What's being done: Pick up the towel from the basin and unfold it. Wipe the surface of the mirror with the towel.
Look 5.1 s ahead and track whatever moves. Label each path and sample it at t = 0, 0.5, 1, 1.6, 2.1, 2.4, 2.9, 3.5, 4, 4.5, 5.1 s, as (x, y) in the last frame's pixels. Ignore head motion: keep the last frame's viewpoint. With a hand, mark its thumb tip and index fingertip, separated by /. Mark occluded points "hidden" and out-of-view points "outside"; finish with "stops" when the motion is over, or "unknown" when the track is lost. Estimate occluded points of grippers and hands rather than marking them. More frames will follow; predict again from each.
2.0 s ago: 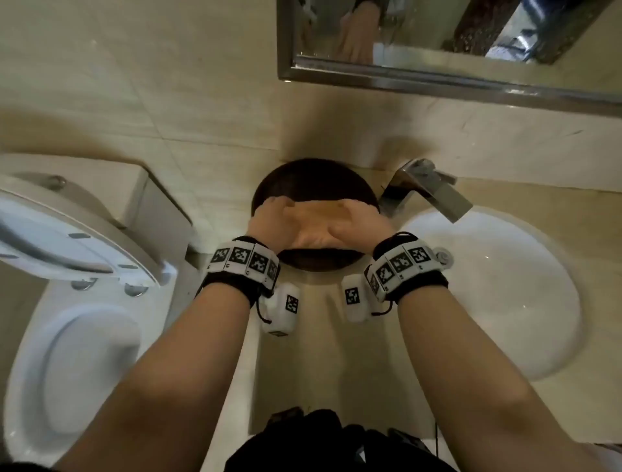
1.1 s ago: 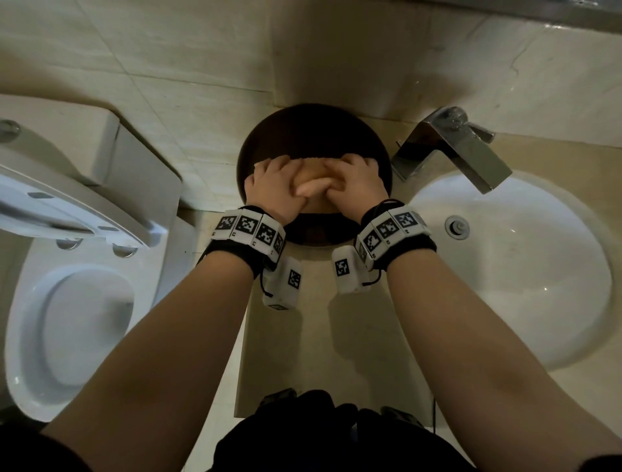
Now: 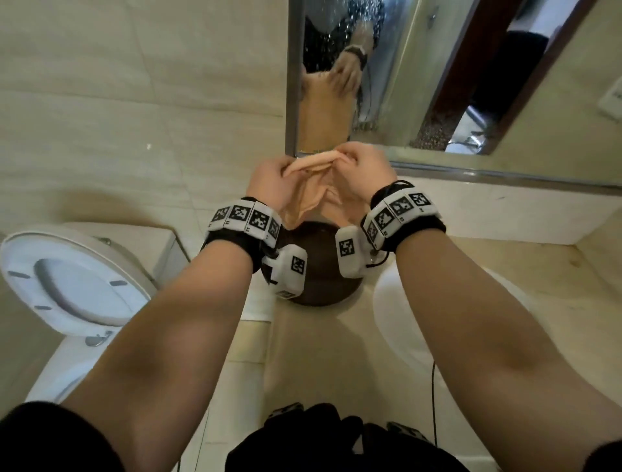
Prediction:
orange towel: (319, 188) (328, 135) (348, 141) (322, 154) (249, 182) (198, 160) (210, 163) (216, 151) (236, 167) (224, 151) (253, 28)
left hand: (302, 173)/(304, 168) (310, 79)/(303, 69) (304, 134)/(320, 104) (275, 115)/(269, 127) (187, 61)/(213, 88) (173, 98)/(175, 89) (199, 124)/(205, 154) (179, 86)/(224, 111) (191, 126)/(194, 137) (175, 132)/(182, 107) outside
right hand: (335, 157)/(330, 153) (362, 76)/(359, 71) (388, 53)/(386, 61) (371, 88)/(367, 83) (218, 148)/(202, 80) (205, 92)/(184, 75) (239, 45)/(245, 31) (299, 116)/(274, 173) (242, 105)/(280, 119) (259, 123)/(248, 96) outside

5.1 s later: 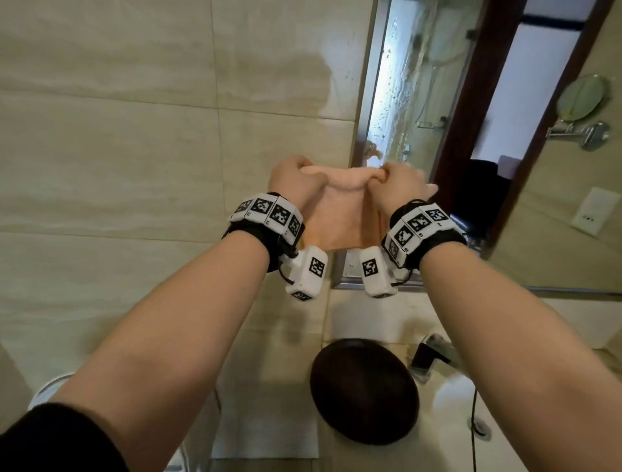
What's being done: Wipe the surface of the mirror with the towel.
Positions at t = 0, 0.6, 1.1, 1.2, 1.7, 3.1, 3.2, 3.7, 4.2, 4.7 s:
orange towel: (342, 207) (350, 133) (376, 39) (379, 34) (380, 51) outside outside outside outside (389, 53)
left hand: (320, 177)/(319, 173) (329, 97)/(330, 84) outside outside (350, 5)/outside outside outside outside outside outside
right hand: (378, 178)/(377, 178) (404, 96)/(407, 99) outside outside (348, 47)/(385, 1) outside outside outside outside (369, 44)/(393, 14)

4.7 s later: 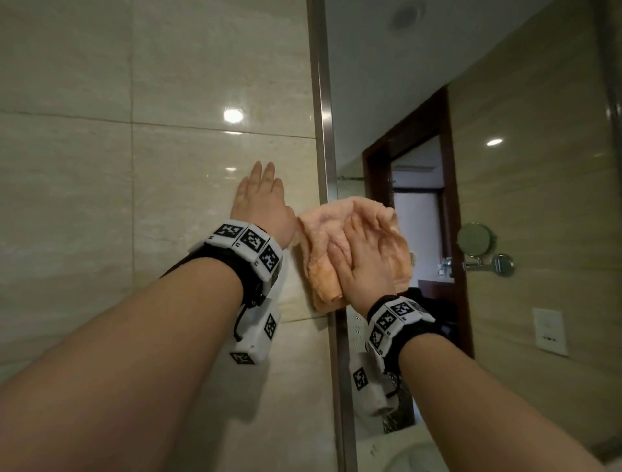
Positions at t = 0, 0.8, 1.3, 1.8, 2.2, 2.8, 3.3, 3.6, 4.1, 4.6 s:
orange towel: (354, 248) (363, 110) (369, 88) (388, 183) (386, 257) (382, 315) (371, 214) (367, 185) (373, 261) (377, 310)
left hand: (283, 202)/(276, 171) (301, 119)/(290, 83) (312, 112)/(304, 81) (299, 168)/(302, 127) (296, 228)/(300, 187) (306, 260)/(301, 225) (316, 227)/(312, 193) (315, 225)/(310, 191) (304, 276)/(305, 237) (302, 300)/(301, 261)
right hand: (332, 244)/(346, 215) (345, 105)/(358, 74) (350, 79)/(367, 57) (370, 177)/(390, 153) (367, 257)/(386, 226) (359, 319)/(375, 284) (345, 212)/(361, 179) (345, 182)/(362, 152) (344, 262)/(368, 224) (347, 314)/(369, 279)

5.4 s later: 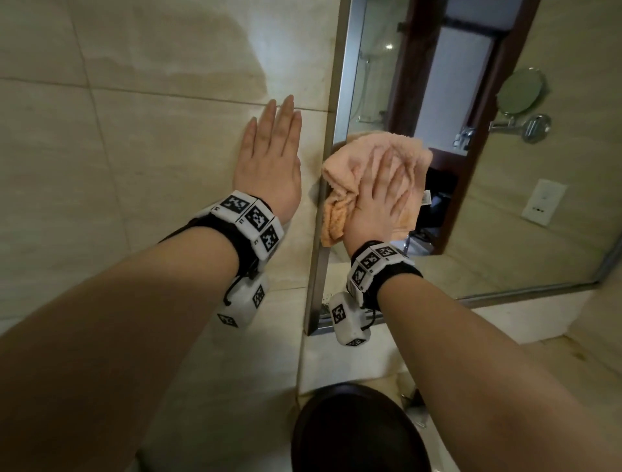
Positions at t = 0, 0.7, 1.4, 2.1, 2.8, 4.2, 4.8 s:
orange towel: (374, 187) (365, 221) (408, 124) (380, 242) (378, 164) (327, 293) (332, 310)
left hand: (295, 154)/(295, 105) (302, 174)/(304, 128) (321, 140)/(324, 90) (319, 164)/(323, 118) (298, 162)/(300, 115) (278, 271)/(271, 229) (275, 272)/(275, 232)
right hand: (343, 188)/(374, 152) (340, 225)/(361, 192) (386, 118)/(426, 93) (366, 240)/(395, 228) (366, 149)/(400, 128) (299, 296)/(313, 270) (309, 310)/(324, 281)

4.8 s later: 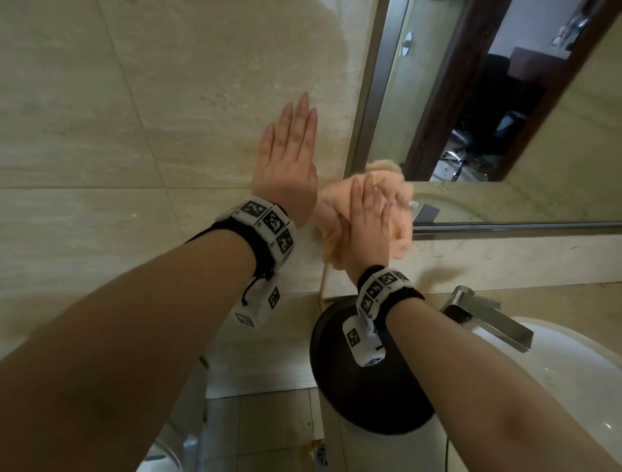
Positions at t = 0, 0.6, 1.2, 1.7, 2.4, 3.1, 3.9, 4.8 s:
orange towel: (366, 214) (473, 13) (422, 145) (409, 187) (446, 163) (406, 193) (387, 228) (418, 237)
left hand: (305, 161)/(308, 109) (329, 77)/(323, 10) (376, 112)/(349, 49) (333, 135)/(358, 62) (334, 142)/(363, 65) (320, 164)/(351, 99) (315, 199)/(345, 143) (336, 211)/(341, 151)
right hand: (340, 213)/(362, 181) outside (382, 152)/(418, 105) (381, 232)/(377, 172) (429, 157)/(462, 136) (380, 183)/(416, 161) (353, 240)/(359, 206) (398, 269)/(384, 230)

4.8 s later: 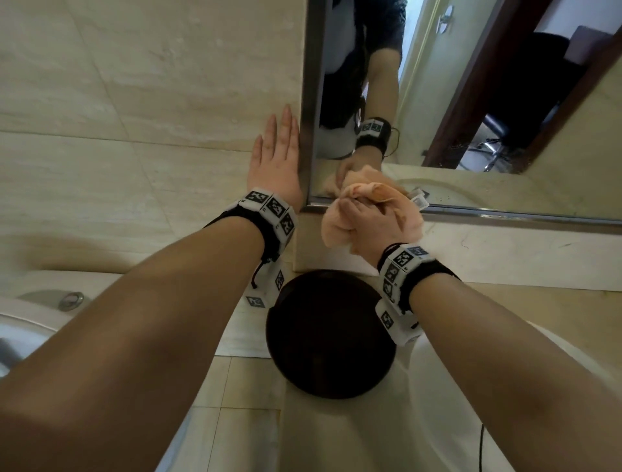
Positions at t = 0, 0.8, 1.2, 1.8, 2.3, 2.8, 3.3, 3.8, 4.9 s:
orange towel: (374, 212) (329, 215) (288, 208) (321, 161) (423, 135) (451, 160) (510, 165) (519, 173) (412, 211)
left hand: (284, 176)/(290, 115) (259, 177)/(287, 126) (239, 179)/(263, 133) (289, 147)/(294, 91) (343, 120)/(356, 49) (392, 133)/(381, 72) (388, 149)/(371, 82) (384, 151)/(375, 82) (367, 177)/(370, 111)
right hand: (350, 243)/(341, 203) (315, 222)/(328, 201) (284, 205)/(300, 196) (335, 155)/(344, 152) (399, 131)/(431, 89) (402, 181)/(415, 135) (483, 163)/(535, 137) (508, 160)/(548, 178) (380, 240)/(371, 201)

